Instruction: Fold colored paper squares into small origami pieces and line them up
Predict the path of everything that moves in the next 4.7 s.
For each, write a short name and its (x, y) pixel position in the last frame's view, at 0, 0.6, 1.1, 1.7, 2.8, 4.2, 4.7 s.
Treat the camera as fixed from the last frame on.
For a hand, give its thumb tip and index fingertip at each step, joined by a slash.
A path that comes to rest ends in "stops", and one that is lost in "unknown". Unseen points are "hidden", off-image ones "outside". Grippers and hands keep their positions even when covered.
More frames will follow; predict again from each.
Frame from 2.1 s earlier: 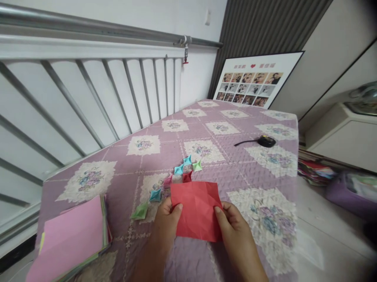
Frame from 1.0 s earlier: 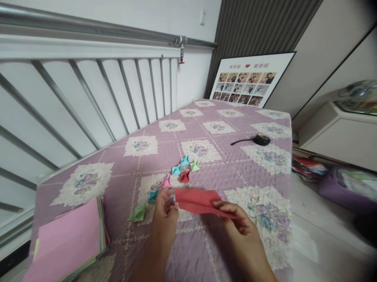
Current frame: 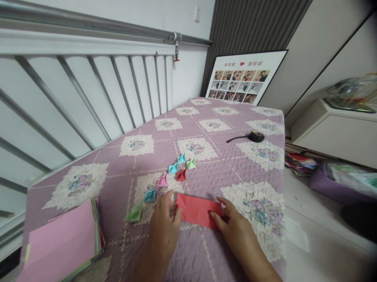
left hand: (175, 208)/(173, 192) (184, 218)/(191, 215) (181, 219)/(189, 212) (173, 220)/(186, 209) (178, 213)/(181, 214) (184, 215)/(193, 216) (187, 218)/(193, 212)
right hand: (213, 211)/(215, 198) (218, 210)/(217, 199) (199, 225)/(194, 214) (201, 222)/(197, 222) (201, 219)/(202, 225) (201, 214)/(206, 222) (208, 219)/(210, 223)

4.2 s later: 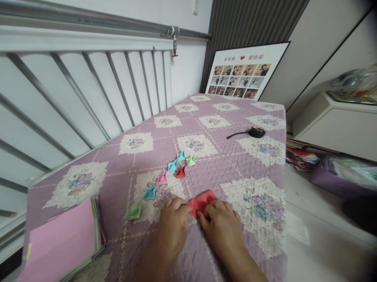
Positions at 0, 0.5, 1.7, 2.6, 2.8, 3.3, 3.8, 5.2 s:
red origami paper square: (200, 203) (201, 204) (202, 201) (205, 202) (201, 202) (197, 207) (196, 210) (198, 205)
left hand: (184, 211)/(193, 212) (187, 215)/(193, 209) (181, 209)/(190, 212) (170, 201)/(174, 203) (174, 205)/(179, 204) (184, 213)/(196, 207) (179, 218)/(195, 212) (177, 207)/(179, 210)
right hand: (201, 211)/(207, 219) (208, 215)/(210, 219) (200, 214)/(200, 218) (217, 203)/(216, 208) (212, 201)/(212, 205) (207, 204)/(208, 204) (205, 211)/(202, 208) (200, 212)/(203, 220)

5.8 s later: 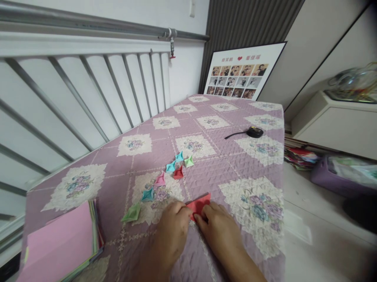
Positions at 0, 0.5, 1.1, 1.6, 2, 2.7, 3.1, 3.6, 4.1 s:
red origami paper square: (198, 204) (197, 208) (200, 208) (199, 208) (198, 209) (189, 206) (191, 212) (195, 225) (195, 229)
left hand: (185, 213)/(192, 217) (177, 209)/(180, 213) (190, 220)/(199, 216) (190, 222)/(197, 216) (190, 218)/(196, 212) (186, 207)/(184, 211) (182, 207)/(181, 214) (186, 215)/(187, 220) (187, 217)/(187, 221)
right hand: (199, 213)/(203, 220) (204, 219)/(209, 226) (206, 220)/(210, 223) (204, 209)/(208, 192) (201, 205)/(204, 190) (192, 206)/(195, 216) (200, 208)/(196, 215) (202, 217)/(195, 216) (199, 219)/(195, 218)

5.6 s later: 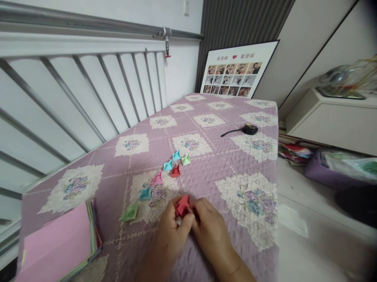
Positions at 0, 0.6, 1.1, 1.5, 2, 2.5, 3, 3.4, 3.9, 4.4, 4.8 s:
red origami paper square: (183, 206) (185, 209) (181, 210) (181, 208) (180, 212) (182, 217) (186, 223) (185, 224) (183, 224) (185, 225) (183, 221)
left hand: (187, 212)/(187, 198) (178, 213)/(185, 201) (176, 212)/(181, 202) (176, 208)/(179, 203) (175, 207)/(176, 198) (171, 213)/(181, 206) (171, 223)/(187, 209) (171, 227)/(185, 215) (169, 224)/(186, 220) (174, 223)/(182, 219) (175, 225)/(183, 220)
right hand: (191, 208)/(190, 213) (193, 211)/(187, 204) (190, 212)/(184, 207) (189, 211)/(184, 203) (187, 209)/(182, 203) (191, 211)/(185, 210) (192, 213)/(188, 212) (190, 220)/(185, 216) (192, 225)/(185, 220) (194, 226)/(183, 219) (187, 226)/(186, 222)

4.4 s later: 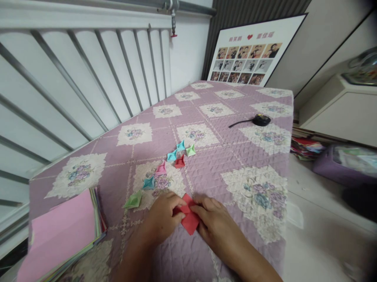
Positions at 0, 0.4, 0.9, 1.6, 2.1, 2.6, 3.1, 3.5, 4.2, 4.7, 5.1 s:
red origami paper square: (189, 215) (188, 212) (189, 212) (187, 214) (185, 214) (189, 218) (182, 214) (180, 216) (183, 190) (180, 194) (183, 196)
left hand: (179, 213)/(186, 209) (180, 215)/(188, 211) (179, 216)/(184, 203) (177, 217)/(181, 199) (177, 216)/(181, 199) (178, 216)/(182, 203) (175, 196)/(176, 202) (173, 192)/(177, 198) (186, 193)/(187, 189) (180, 191)/(183, 188) (181, 194)/(185, 191)
right hand: (199, 217)/(188, 210) (191, 216)/(191, 212) (195, 215)/(197, 210) (189, 192)/(193, 194) (184, 201)/(184, 195) (188, 198)/(187, 200) (184, 197)/(183, 200) (183, 200)/(188, 209) (194, 185)/(193, 195) (191, 187)/(192, 191) (192, 189)/(195, 185)

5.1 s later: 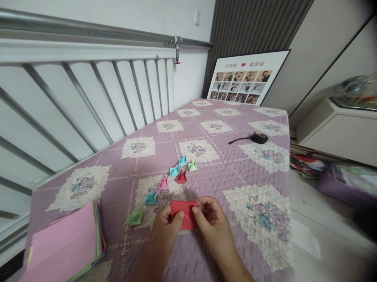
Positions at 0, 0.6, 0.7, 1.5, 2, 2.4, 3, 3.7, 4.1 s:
red origami paper square: (185, 214) (184, 214) (184, 214) (186, 222) (188, 220) (189, 220) (189, 221) (184, 215) (186, 213)
left hand: (183, 212)/(186, 209) (182, 217)/(186, 216) (183, 218)/(186, 219) (185, 223)/(184, 226) (188, 221)/(186, 219) (186, 219)/(186, 218) (189, 221)/(187, 218) (183, 212)/(181, 214) (181, 209)/(179, 213)
right hand: (194, 207)/(197, 203) (191, 211)/(190, 213) (191, 212)/(190, 214) (189, 217)/(195, 222) (194, 206)/(198, 218) (195, 205)/(198, 218) (193, 206)/(197, 212) (186, 211)/(190, 220) (190, 207)/(191, 219)

